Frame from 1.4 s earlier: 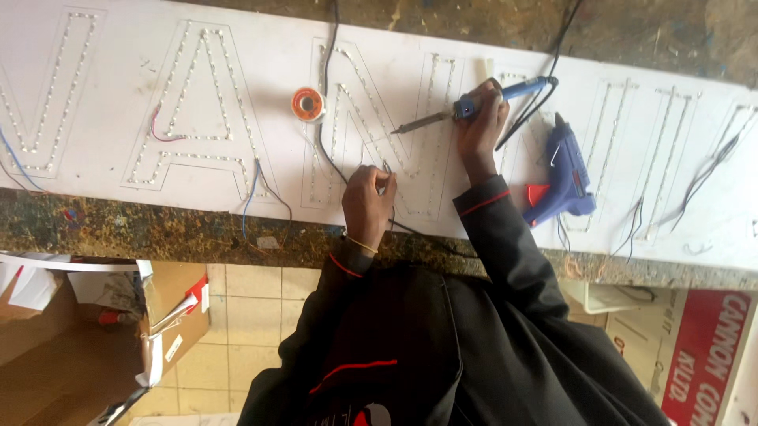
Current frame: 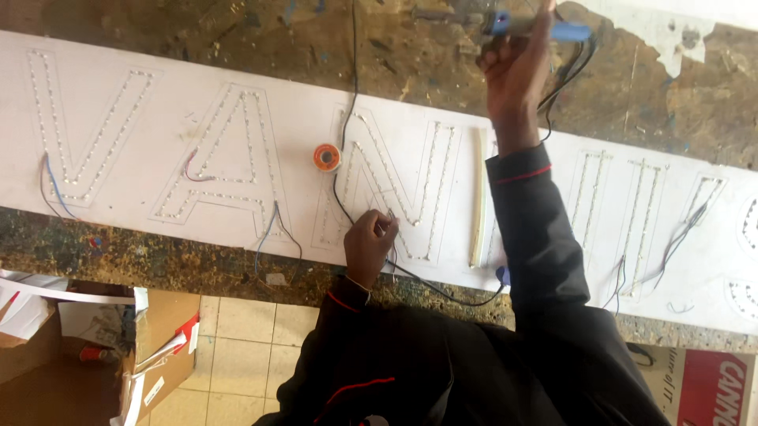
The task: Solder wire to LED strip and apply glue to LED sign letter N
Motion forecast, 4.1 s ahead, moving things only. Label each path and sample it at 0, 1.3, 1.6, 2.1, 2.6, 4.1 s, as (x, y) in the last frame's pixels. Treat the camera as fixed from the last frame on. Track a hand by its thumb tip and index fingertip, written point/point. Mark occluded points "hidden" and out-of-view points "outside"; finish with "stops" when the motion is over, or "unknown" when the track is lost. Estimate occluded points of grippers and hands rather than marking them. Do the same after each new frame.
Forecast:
blue soldering iron: (512, 25) (482, 46) stops
orange solder wire spool: (327, 157) (327, 157) (327, 157) (330, 159) (389, 89) (400, 56)
blue hot glue gun: (503, 277) (503, 277) (503, 277) (503, 277) (503, 277) (564, 239)
left hand: (397, 221)/(387, 231) (393, 221)/(386, 230) (381, 205)/(376, 212) (346, 166)/(326, 153) (393, 107)/(389, 70) (452, 260)/(447, 234)
right hand: (551, 5)/(516, 34) (490, 35)/(479, 57) (477, 37)/(472, 72) (355, 189)/(361, 173) (419, 136)/(418, 133) (518, 258)/(517, 269)

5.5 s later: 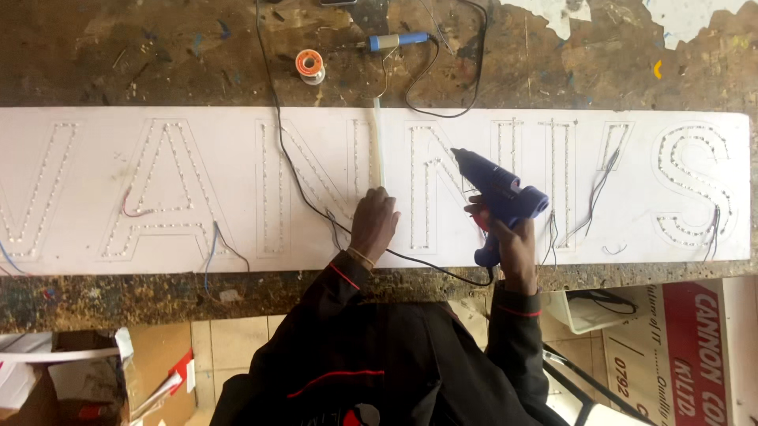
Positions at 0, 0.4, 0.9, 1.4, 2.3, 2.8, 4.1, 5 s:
blue hot glue gun: (503, 195) (471, 163) (457, 152) (456, 154) (459, 164) (464, 184) (452, 185) (466, 208)
left hand: (397, 213)/(392, 205) (406, 187)/(411, 154) (406, 200)/(415, 152) (407, 175)/(414, 153) (402, 177)/(405, 154) (398, 201)/(405, 180) (394, 206)/(410, 182) (395, 220)/(411, 211)
right hand: (482, 213)/(483, 203) (454, 173)/(449, 180) (450, 166)/(450, 181) (448, 167)/(448, 184) (449, 170)/(449, 184) (450, 195)/(446, 200) (443, 190)/(443, 200) (455, 213)/(450, 212)

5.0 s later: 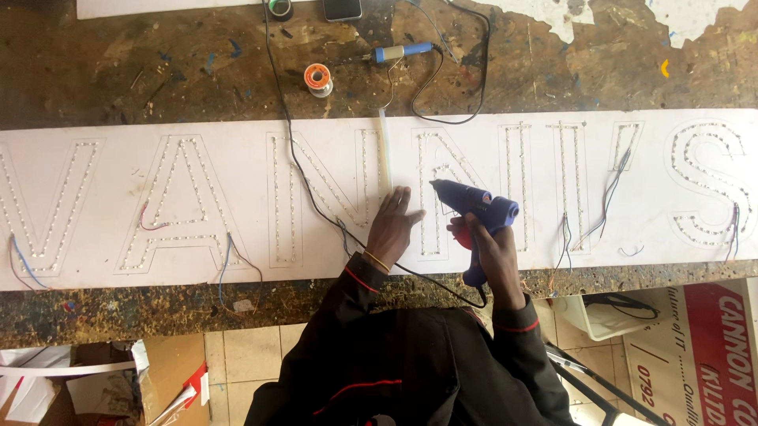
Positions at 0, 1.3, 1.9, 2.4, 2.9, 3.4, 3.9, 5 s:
blue hot glue gun: (478, 207) (473, 218) (476, 228) (473, 247) (475, 246) (485, 244) (474, 262) (489, 265)
left hand: (407, 224)/(422, 215) (416, 231)/(425, 216) (408, 235)/(417, 223) (415, 241)/(409, 226) (413, 243)/(409, 225) (414, 248)/(409, 225) (418, 257)/(408, 229) (417, 258)/(408, 230)
right hand: (467, 214)/(462, 213) (466, 225)/(464, 224) (460, 236)/(461, 241) (458, 254)/(457, 269) (467, 253)/(465, 246) (470, 252)/(469, 253) (461, 276)/(463, 277) (478, 278)/(475, 285)

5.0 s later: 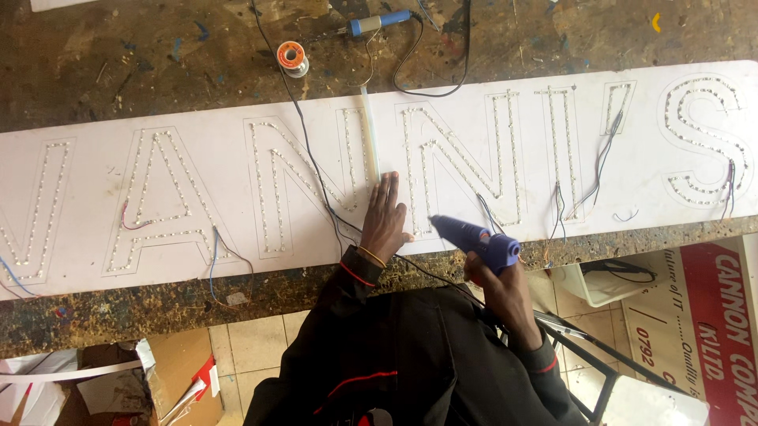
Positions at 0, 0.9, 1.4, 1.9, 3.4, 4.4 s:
orange solder wire spool: (291, 58) (291, 58) (291, 58) (284, 69) (192, 92) (147, 83)
blue hot glue gun: (480, 243) (482, 215) (479, 212) (483, 208) (467, 207) (424, 209)
left hand: (410, 240)/(399, 212) (411, 240)/(399, 209) (341, 105)/(337, 94) (282, 75)/(281, 62) (189, 99)/(190, 88) (203, 90)/(200, 73)
right hand: (469, 257)/(467, 264) (469, 224)/(466, 230) (467, 224)/(460, 233) (472, 222)/(465, 224) (451, 216)/(447, 225) (415, 223)/(414, 219)

